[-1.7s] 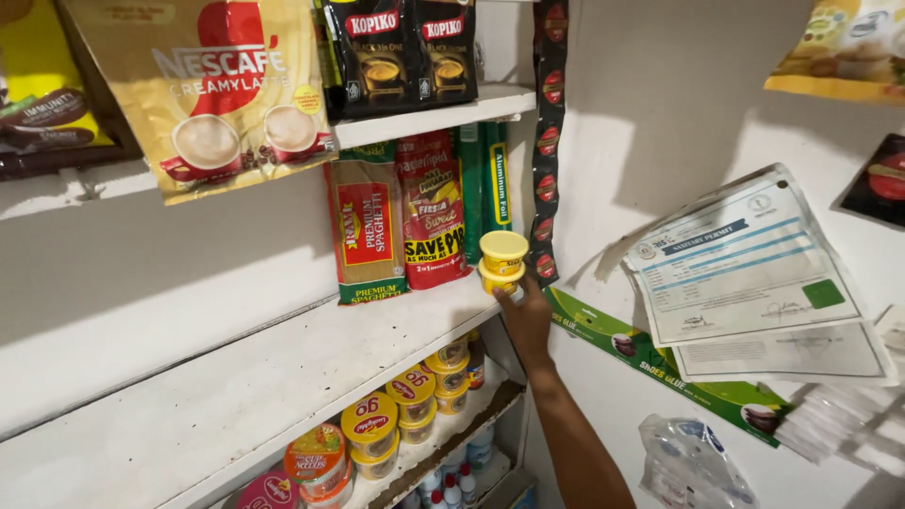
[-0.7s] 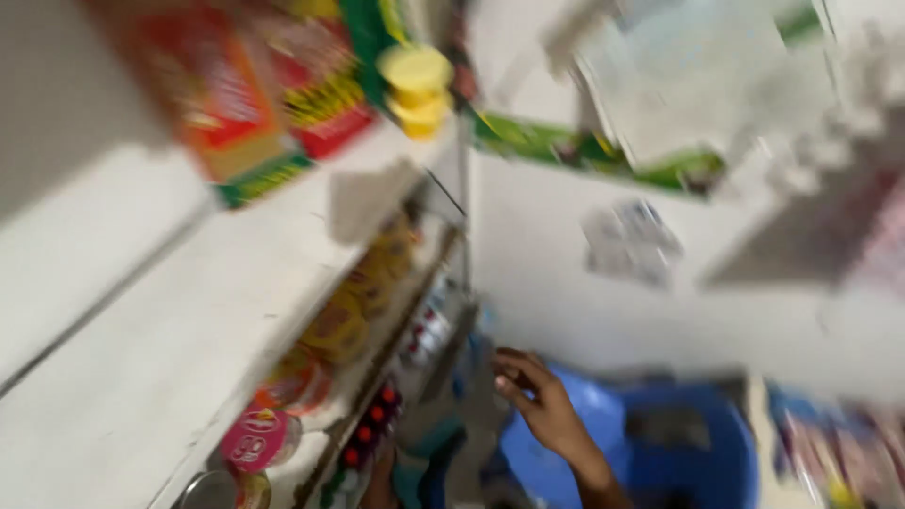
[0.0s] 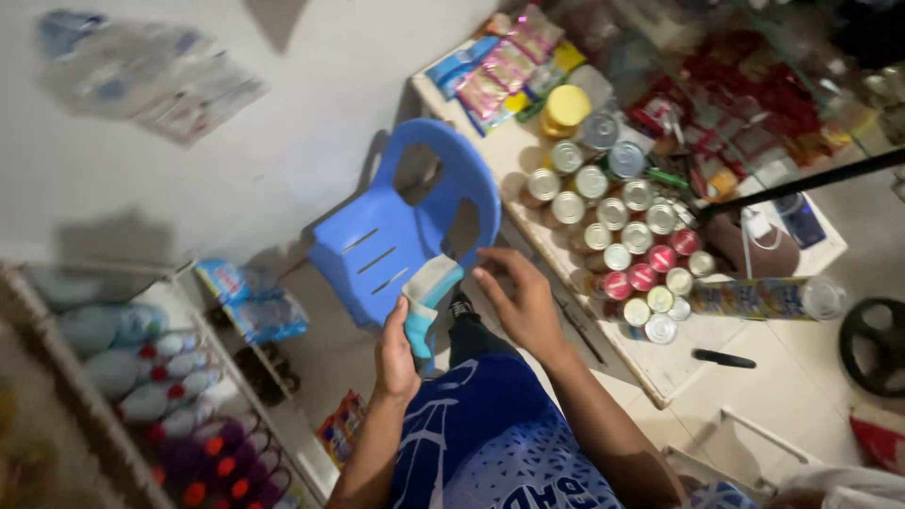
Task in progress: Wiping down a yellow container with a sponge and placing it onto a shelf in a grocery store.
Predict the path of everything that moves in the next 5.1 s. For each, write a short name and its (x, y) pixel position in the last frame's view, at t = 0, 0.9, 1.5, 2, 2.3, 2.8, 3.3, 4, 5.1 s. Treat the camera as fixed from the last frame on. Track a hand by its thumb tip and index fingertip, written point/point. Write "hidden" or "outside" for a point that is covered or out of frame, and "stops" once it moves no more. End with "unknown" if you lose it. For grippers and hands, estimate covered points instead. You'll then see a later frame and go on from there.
yellow lidded tub: (567, 109) (632, 131) (651, 113) (592, 111) (499, 136) (581, 173) (470, 225) outside outside
blue and grey wiping cloth: (427, 297) (530, 263) (527, 246) (457, 225) (410, 231) (509, 214) (420, 249) outside outside
left hand: (403, 299)/(414, 282) (506, 266)/(519, 262) (502, 245)/(515, 244) (430, 240)/(447, 216) (422, 268)/(428, 254) (483, 248)/(513, 249) (396, 283)/(430, 299) outside outside
right hand: (474, 272)/(477, 252) (604, 166)/(644, 130) (613, 156)/(652, 127) (548, 195)/(592, 127) (468, 229)/(509, 138) (525, 250)/(608, 184) (451, 298)/(520, 207) outside/(203, 490) outside

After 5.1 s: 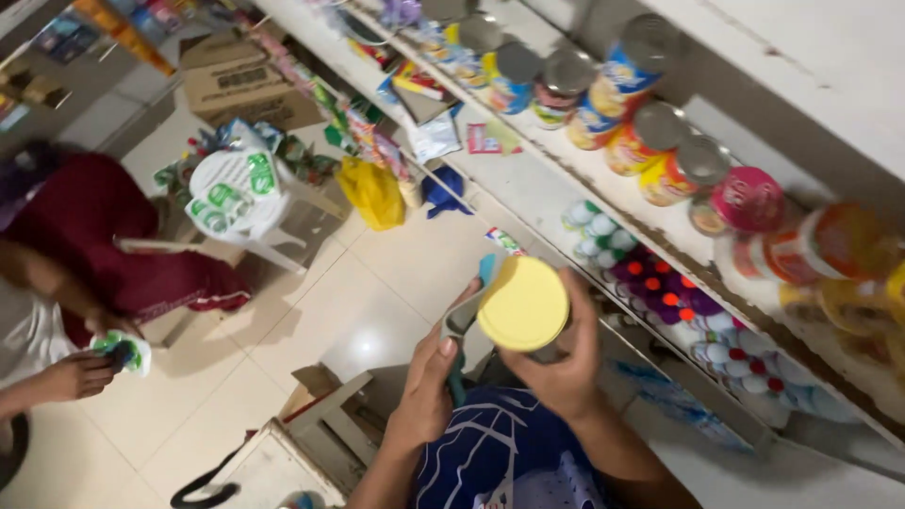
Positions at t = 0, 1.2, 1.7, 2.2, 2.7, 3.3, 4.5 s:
yellow lidded tub: (523, 304) (396, 369) (356, 382) (324, 442) (338, 508) (282, 505) (319, 423)
blue and grey wiping cloth: (468, 314) (327, 354) (273, 400) (245, 489) outside outside (261, 495)
left hand: (452, 336)/(480, 287) (314, 410)/(334, 346) (292, 438)/(280, 382) outside/(252, 469) outside outside outside/(283, 478)
right hand: (502, 340)/(566, 273) (400, 410)/(413, 305) (376, 418)/(339, 325) (354, 462)/(281, 400) outside/(290, 474) (346, 501)/(262, 477) (333, 462)/(336, 392)

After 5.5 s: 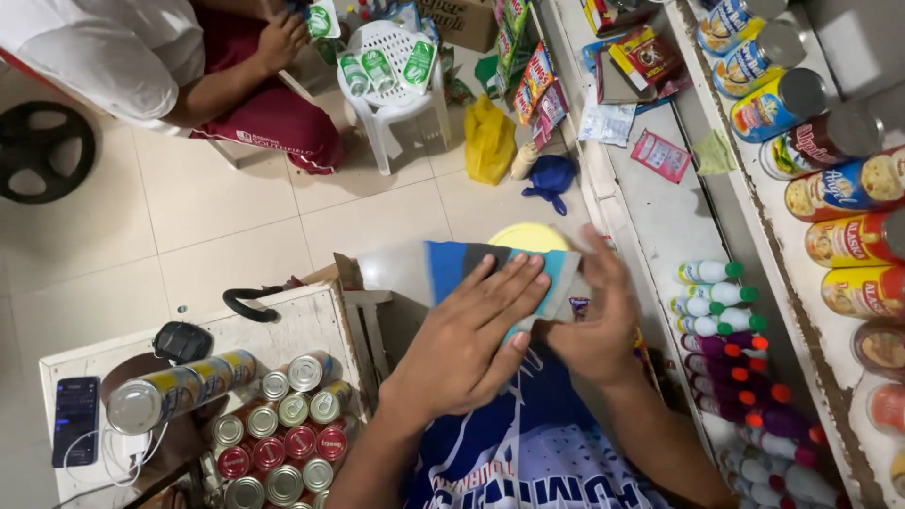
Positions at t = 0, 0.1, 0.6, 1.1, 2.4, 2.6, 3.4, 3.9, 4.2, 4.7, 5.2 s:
yellow lidded tub: (532, 246) (548, 261) (570, 251) (556, 248) (568, 281) (552, 296) (463, 329) (413, 391) (407, 412) (473, 402) (496, 336)
blue and grey wiping cloth: (502, 279) (522, 280) (539, 281) (541, 282) (543, 302) (529, 296) (409, 373) (380, 436) (356, 453) (408, 398) (445, 354)
left hand: (527, 331)/(548, 276) (519, 323)/(538, 269) (542, 336)/(574, 282) (557, 337)/(588, 284) (518, 331)/(549, 294) (510, 322)/(536, 276) (390, 385)/(402, 317) (387, 475)/(365, 403) (365, 497)/(345, 412) (407, 449)/(404, 335) (510, 400)/(441, 319)
right hand: (517, 312)/(590, 236) (527, 307)/(608, 227) (549, 300)/(630, 233) (539, 313)/(615, 244) (550, 333)/(654, 237) (538, 346)/(626, 245) (470, 391)/(491, 263) (436, 422)/(401, 336) (419, 440)/(390, 356) (471, 442)/(463, 360) (487, 388)/(497, 294)

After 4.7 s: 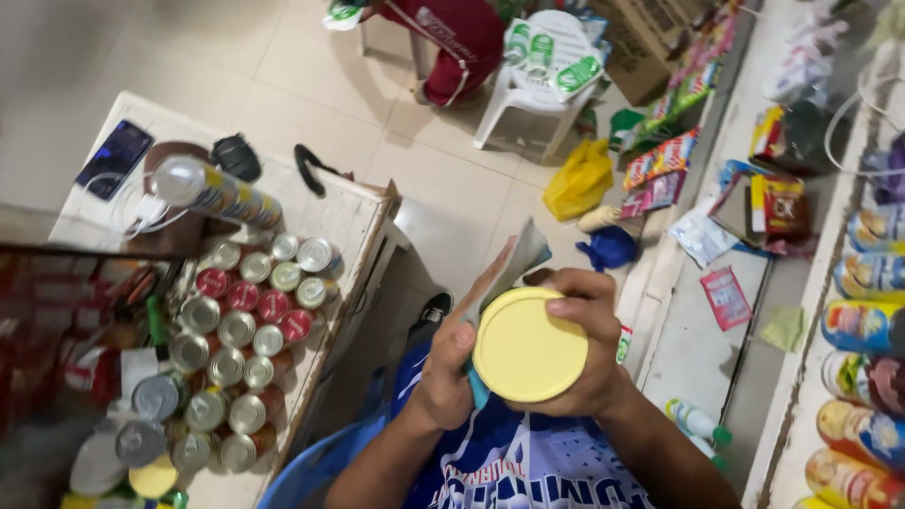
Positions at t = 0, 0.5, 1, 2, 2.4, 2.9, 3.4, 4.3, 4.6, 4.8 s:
yellow lidded tub: (530, 345) (593, 302) (532, 279) (483, 298) (456, 339) (471, 358) (481, 329) (381, 243) (385, 223) (384, 209)
blue and grey wiping cloth: (495, 297) (542, 286) (470, 288) (437, 355) (386, 362) (426, 411) (429, 353) (305, 275) (308, 237) (316, 214)
left hand: (478, 333)/(516, 248) (577, 359)/(553, 257) (472, 325)/(480, 230) (435, 383)/(415, 287) (378, 398)/(375, 307) (396, 399)/(426, 332) (404, 374)/(411, 279) (269, 298)/(295, 234) (281, 259)/(306, 207) (288, 222)/(312, 171)
right hand: (497, 381)/(555, 300) (546, 344)/(627, 262) (510, 328)/(580, 230) (484, 358)/(516, 239) (467, 391)/(474, 284) (481, 408)/(494, 311) (483, 377)/(500, 283) (381, 296)/(392, 195) (386, 274)/(401, 179) (378, 265)/(396, 159)

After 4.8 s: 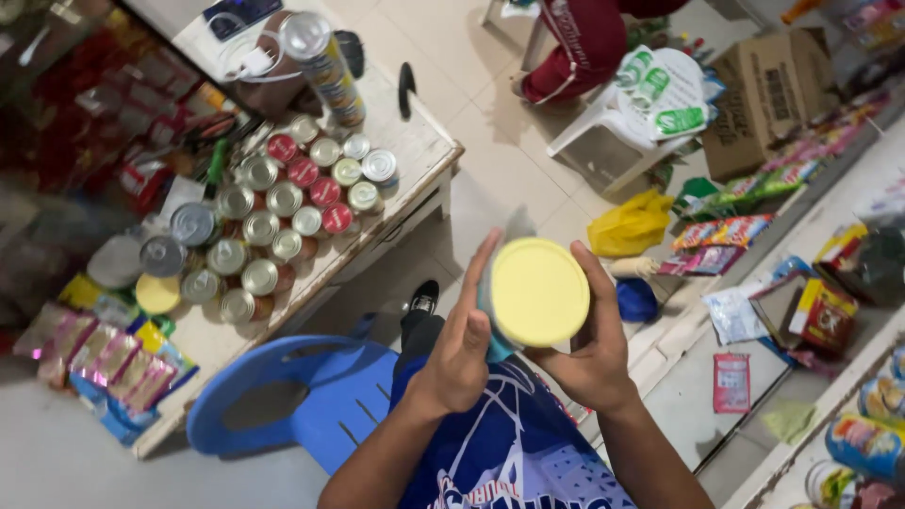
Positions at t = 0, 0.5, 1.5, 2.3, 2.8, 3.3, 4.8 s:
yellow lidded tub: (539, 291) (546, 293) (656, 300) (677, 360) (696, 479) (709, 456) (693, 431)
blue and grey wiping cloth: (492, 298) (550, 231) (643, 254) (694, 310) (703, 434) (726, 413) (797, 431)
left hand: (475, 314)/(489, 232) (518, 232)/(570, 184) (642, 249)/(690, 225) (690, 294)/(731, 294) (731, 421)/(753, 434) (752, 397)/(773, 409) (763, 430)/(775, 441)
right hand: (506, 343)/(578, 247) (517, 344)/(600, 245) (582, 283)/(724, 287) (612, 334)/(782, 415) (643, 414)/outside (644, 420)/outside (623, 411)/(763, 504)

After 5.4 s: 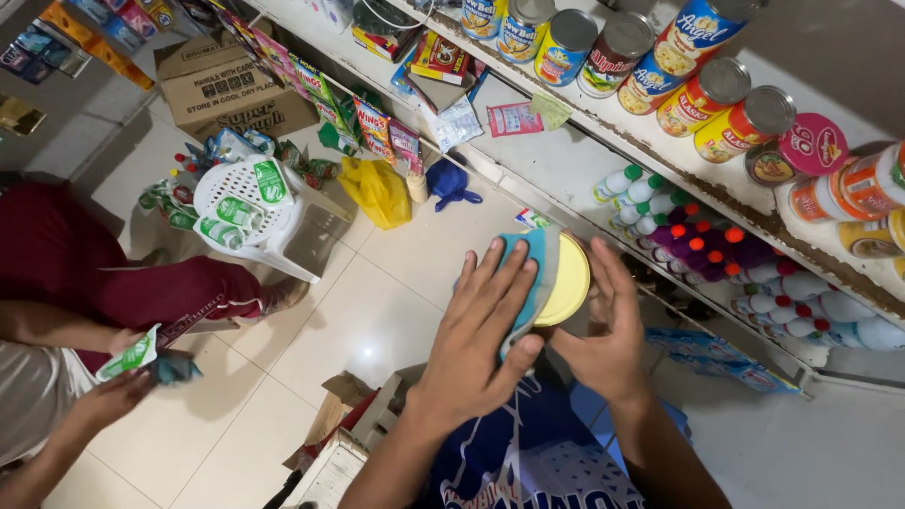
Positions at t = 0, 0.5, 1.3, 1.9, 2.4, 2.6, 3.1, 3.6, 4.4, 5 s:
yellow lidded tub: (560, 280) (558, 281) (542, 298) (565, 292) (539, 330) (551, 306) (576, 294) (569, 303) (572, 314) (575, 323)
blue and grey wiping cloth: (527, 283) (524, 278) (514, 286) (532, 289) (505, 324) (518, 316) (533, 260) (533, 270) (551, 298) (531, 313)
left hand: (541, 335)/(536, 264) (541, 332)/(534, 263) (531, 326)/(528, 241) (539, 322)/(550, 261) (519, 292)/(511, 221) (518, 315)/(521, 239) (554, 354)/(569, 286) (551, 330)/(555, 267) (570, 338)/(566, 263) (488, 298)/(510, 243)
right hand: (537, 325)/(597, 243) (531, 329)/(587, 248) (519, 335)/(559, 262) (531, 330)/(568, 257) (516, 372)/(541, 299) (524, 356)/(556, 272) (532, 339)/(569, 258) (526, 336)/(556, 262) (527, 336)/(570, 262) (509, 362)/(559, 280)

